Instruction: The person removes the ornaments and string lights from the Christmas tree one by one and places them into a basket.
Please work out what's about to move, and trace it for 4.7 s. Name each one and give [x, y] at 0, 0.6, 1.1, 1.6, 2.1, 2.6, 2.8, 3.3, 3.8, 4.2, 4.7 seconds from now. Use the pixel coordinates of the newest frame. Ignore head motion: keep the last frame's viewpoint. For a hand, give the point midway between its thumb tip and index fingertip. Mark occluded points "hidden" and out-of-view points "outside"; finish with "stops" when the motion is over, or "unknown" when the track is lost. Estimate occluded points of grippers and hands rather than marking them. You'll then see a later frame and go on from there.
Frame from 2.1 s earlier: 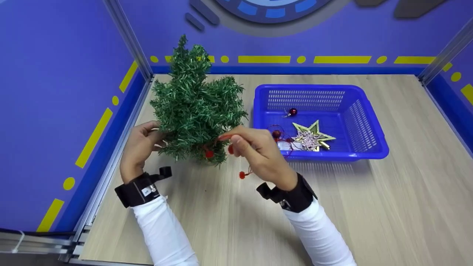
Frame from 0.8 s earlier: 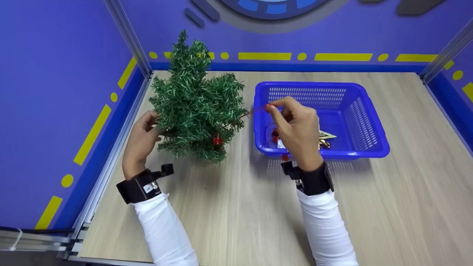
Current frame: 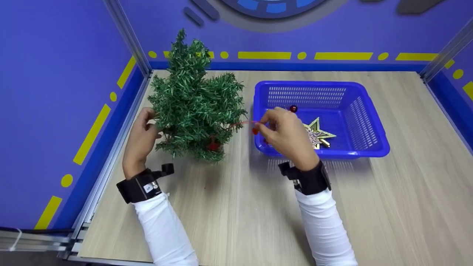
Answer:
small green Christmas tree: [195, 103] [195, 102] [196, 102] [196, 102] [196, 102] [195, 100] [195, 97] [199, 90] stops
red string lights: [254, 129] [231, 135] [223, 149] [221, 168] [221, 165] [219, 166] [220, 164] [224, 158] [222, 156] [218, 162] [206, 160]
left hand: [162, 123] [163, 118] [164, 118] [170, 128] [166, 125] [164, 124] [169, 117] [172, 110] [173, 115] stops
right hand: [260, 131] [233, 142] [226, 153] [223, 168] [223, 166] [219, 171] [221, 173] [226, 163] [223, 159] [213, 161] [206, 156]

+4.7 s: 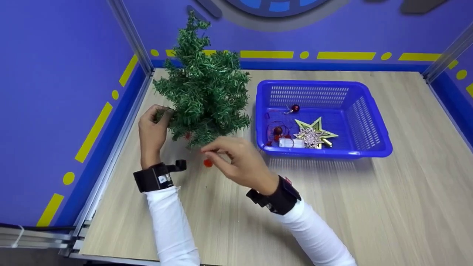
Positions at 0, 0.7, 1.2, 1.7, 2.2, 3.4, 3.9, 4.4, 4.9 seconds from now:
red string lights: [208, 160] [202, 170] [203, 155] [208, 160] [197, 169] [237, 128] [253, 117] [265, 115] [278, 116]
left hand: [175, 114] [175, 114] [176, 115] [176, 115] [176, 115] [173, 122] [161, 117] stops
right hand: [208, 155] [201, 166] [206, 151] [208, 155] [194, 170] [238, 122] [258, 110] [271, 104] [295, 96]

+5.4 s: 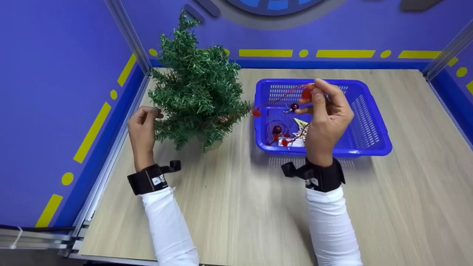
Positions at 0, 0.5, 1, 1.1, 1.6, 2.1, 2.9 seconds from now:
red string lights: [285, 120] [294, 121] [309, 118] [312, 119] [339, 136] [317, 132] hidden
left hand: [162, 114] [162, 115] [163, 114] [162, 114] [160, 113] [134, 108] unknown
right hand: [318, 89] [336, 86] [359, 82] [363, 82] [386, 86] [337, 93] unknown

